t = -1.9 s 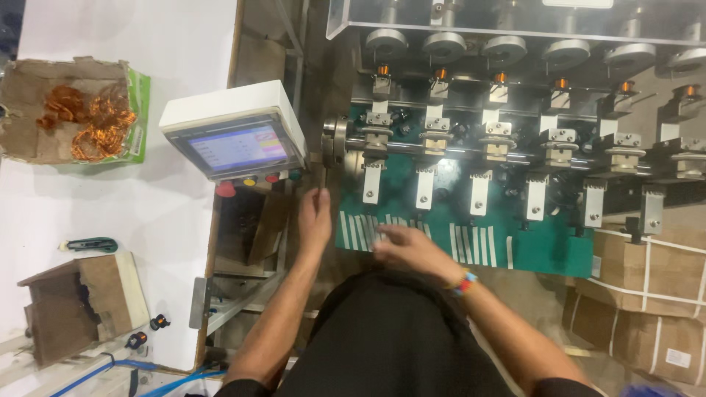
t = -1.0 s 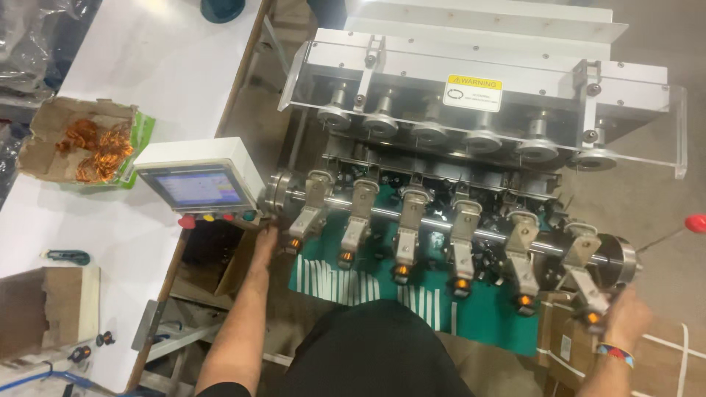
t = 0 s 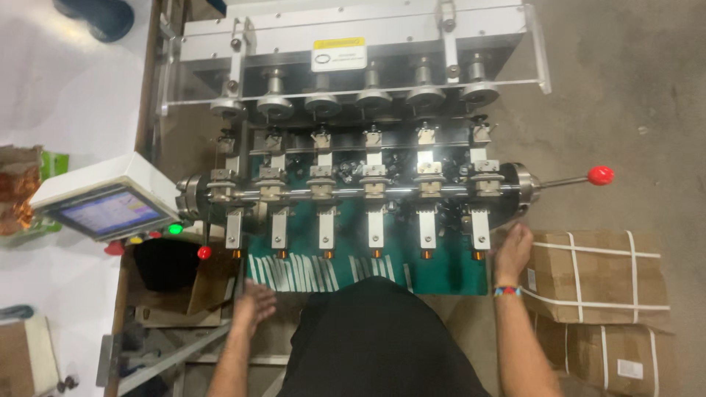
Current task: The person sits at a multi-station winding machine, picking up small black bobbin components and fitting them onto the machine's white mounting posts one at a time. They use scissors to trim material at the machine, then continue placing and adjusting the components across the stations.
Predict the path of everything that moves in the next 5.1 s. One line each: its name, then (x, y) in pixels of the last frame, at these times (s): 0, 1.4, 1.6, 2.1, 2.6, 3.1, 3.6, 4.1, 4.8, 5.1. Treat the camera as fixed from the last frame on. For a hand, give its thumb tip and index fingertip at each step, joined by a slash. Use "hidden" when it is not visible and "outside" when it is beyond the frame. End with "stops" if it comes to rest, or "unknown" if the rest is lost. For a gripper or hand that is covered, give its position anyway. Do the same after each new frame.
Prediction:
black cloth: hidden outside outside (183, 339) (156, 300) (182, 316) (160, 309) (141, 318) (170, 309) (60, 286)
left hand: (253, 273)/(268, 278) (110, 393)/(94, 393) outside (170, 361)/(176, 348) (164, 314)/(117, 287) (183, 330)/(178, 287) (141, 302)/(155, 285) (107, 310)/(133, 299) (137, 314)/(130, 309) (94, 283)/(49, 281)
right hand: (515, 220)/(513, 216) (309, 296)/(310, 293) (305, 292)/(306, 288) (233, 304)/(232, 293) (172, 313)/(168, 293) (177, 328)/(174, 316) (144, 301)/(148, 308) (116, 335)/(113, 323) (164, 359)/(167, 336) (289, 293)/(294, 276)

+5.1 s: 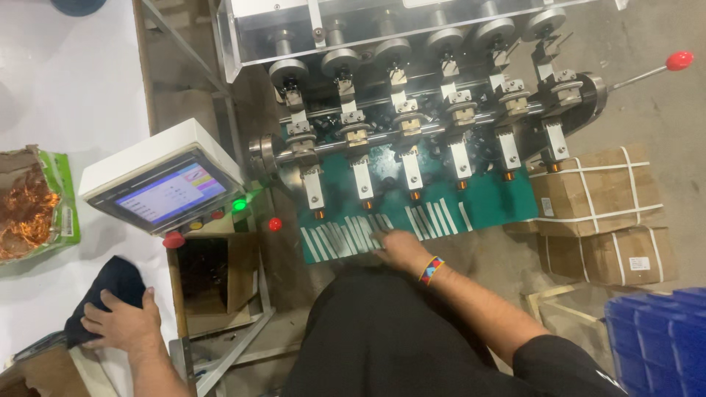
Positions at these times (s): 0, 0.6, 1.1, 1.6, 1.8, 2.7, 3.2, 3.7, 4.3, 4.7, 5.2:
black bobbin with copper winding: hidden hidden (471, 215) (484, 206) (442, 201) (428, 236) (438, 215) (422, 236) (455, 216) (425, 225) (418, 241)
white tape strip: (464, 216) (464, 216) (464, 216) (464, 216) (464, 216) (464, 216) (464, 216) (464, 216) (447, 236) (429, 235) (418, 242)
left hand: (150, 286)/(100, 292) (359, 266)/(355, 260) (487, 225)/(480, 202) (500, 213)/(487, 194) (465, 208)/(451, 192) (435, 242)/(438, 227) (448, 221)/(440, 203) (436, 240)/(423, 226) (464, 230)/(462, 203) (434, 232)/(431, 216) (427, 246)/(430, 227)
right hand: (371, 250)/(369, 233) (431, 170)/(427, 161) (487, 217)/(479, 205) (528, 195)/(489, 197) (505, 219)/(490, 228) (455, 243)/(449, 249) (456, 246)/(454, 253) (470, 196)/(465, 189) (470, 220)/(464, 206) (459, 250)/(454, 251) (448, 232)/(443, 220)

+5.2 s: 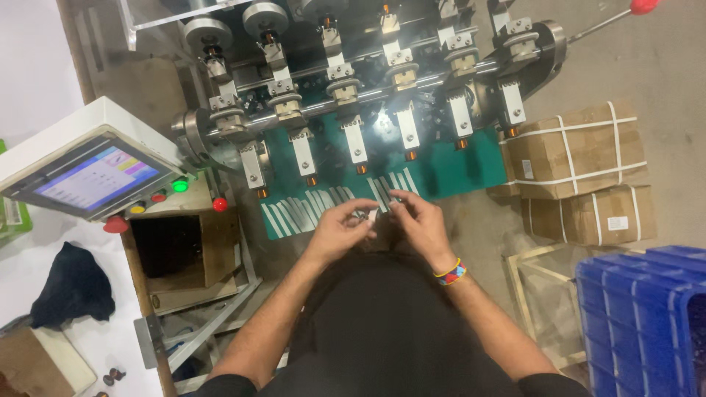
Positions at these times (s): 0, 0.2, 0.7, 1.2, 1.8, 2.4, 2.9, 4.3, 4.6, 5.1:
black bobbin with copper winding: (366, 217) (376, 214) (444, 187) (460, 158) stops
black bobbin with copper winding: hidden hidden hidden hidden (416, 194) (329, 202) (359, 214) (426, 172) (387, 194) (370, 204)
white tape strip: (372, 216) (381, 214) (425, 184) (462, 158) stops
white tape strip: (410, 182) (410, 182) (410, 182) (410, 182) (410, 182) (410, 182) (410, 182) (410, 182) (410, 182) (396, 198)
left hand: (368, 224)/(373, 203) (377, 226)/(373, 188) (402, 182)/(397, 168) (408, 147)/(396, 137) (398, 201)/(402, 197) (339, 210)/(331, 190) (362, 221)/(360, 202) (407, 188)/(400, 174) (383, 206)/(369, 191) (372, 216)/(360, 192)
right hand: (389, 209)/(386, 196) (388, 208)/(384, 201) (445, 184)/(440, 179) (451, 187)/(450, 164) (409, 206)/(404, 186) (358, 229)/(350, 212) (381, 212)/(379, 217) (426, 219)/(425, 221) (425, 184)/(424, 174) (387, 215)/(383, 207)

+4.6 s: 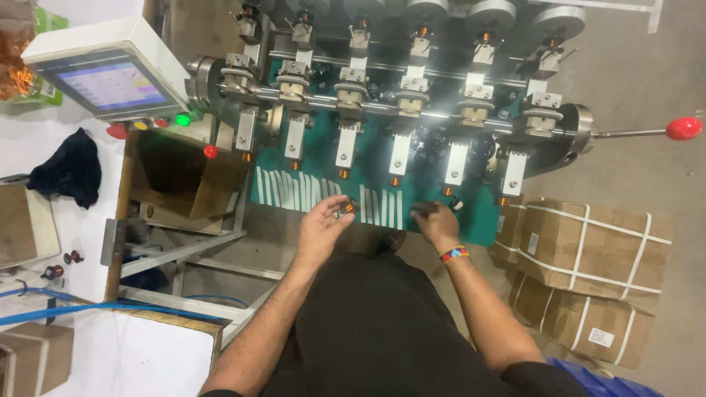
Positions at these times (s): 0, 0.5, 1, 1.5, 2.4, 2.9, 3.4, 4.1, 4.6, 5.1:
black bobbin with copper winding: (347, 207) (340, 209) (330, 208) (340, 229) (398, 235) (435, 202) stops
black bobbin with copper winding: hidden hidden hidden hidden hidden hidden hidden (331, 212) (339, 178) (368, 219)
white tape strip: (399, 211) (375, 218) (346, 226) (345, 227) hidden hidden (436, 196) stops
left hand: (351, 217)/(347, 197) (336, 221)/(336, 194) (327, 221)/(335, 203) (329, 227)/(341, 221) (394, 241)/(395, 228) (368, 221)/(362, 216) (307, 233)/(307, 225) (324, 220)/(342, 199) (339, 198)/(337, 171) (363, 227)/(370, 206)
right hand: (410, 214)/(415, 204) (348, 227)/(347, 218) (336, 248)/(336, 248) (343, 223)/(343, 213) (402, 237)/(400, 227) (416, 201)/(420, 192) (351, 159)/(358, 151) (331, 225)/(333, 203) (363, 202)/(342, 201) (382, 208)/(379, 212)

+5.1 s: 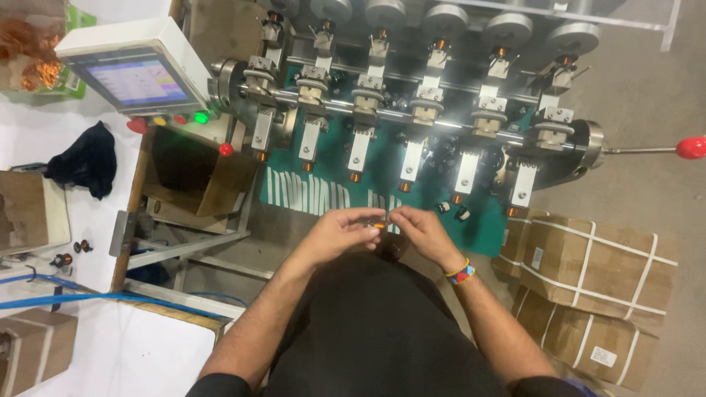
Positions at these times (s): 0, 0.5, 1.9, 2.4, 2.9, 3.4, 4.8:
black bobbin with copper winding: (378, 224) (368, 204) (386, 211) (372, 221) (342, 215) (343, 225) (437, 216)
white tape strip: (398, 215) (398, 215) (384, 214) (368, 221) (340, 215) (346, 228) (439, 216)
left hand: (373, 231)/(381, 211) (361, 213)/(366, 193) (378, 225)/(385, 199) (359, 224)/(368, 215) (329, 227)/(340, 201) (344, 237)/(352, 217) (363, 227)/(370, 209)
right hand: (392, 214)/(389, 218) (361, 238)/(360, 236) (388, 218)/(387, 198) (383, 236)/(384, 233) (346, 224)/(353, 206) (349, 227)/(352, 221) (368, 238)/(373, 217)

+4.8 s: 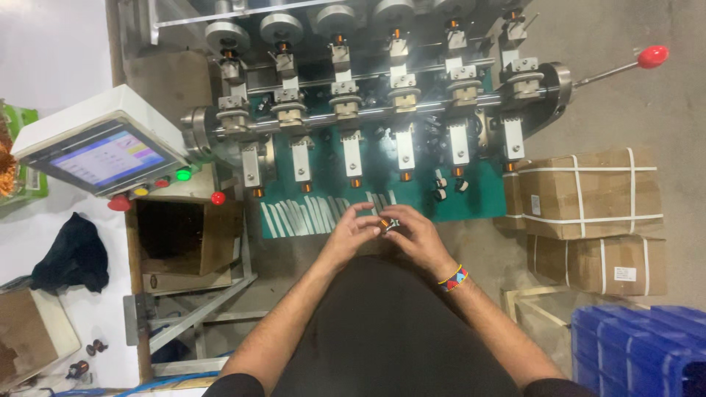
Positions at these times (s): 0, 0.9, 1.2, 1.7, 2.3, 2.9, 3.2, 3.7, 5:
black bobbin with copper winding: (387, 224) (357, 213) (370, 204) (387, 201) (382, 206) (320, 220) (324, 228) (377, 220) (407, 229)
white tape strip: (393, 197) (393, 197) (393, 197) (393, 197) (393, 197) (393, 197) (386, 210) (381, 240) (408, 228)
left hand: (377, 228)/(377, 209) (360, 226)/(359, 204) (371, 216)/(369, 194) (393, 212)/(382, 190) (386, 218)/(379, 197) (320, 228)/(317, 212) (328, 237)/(324, 217) (369, 231)/(374, 211) (405, 224)/(406, 219)
right hand: (387, 236)/(385, 214) (373, 221)/(364, 209) (405, 218)/(399, 215) (420, 221)/(418, 227) (399, 235)/(395, 239) (392, 199)/(396, 186) (375, 205)/(376, 202) (381, 227)/(384, 209) (419, 238)/(410, 221)

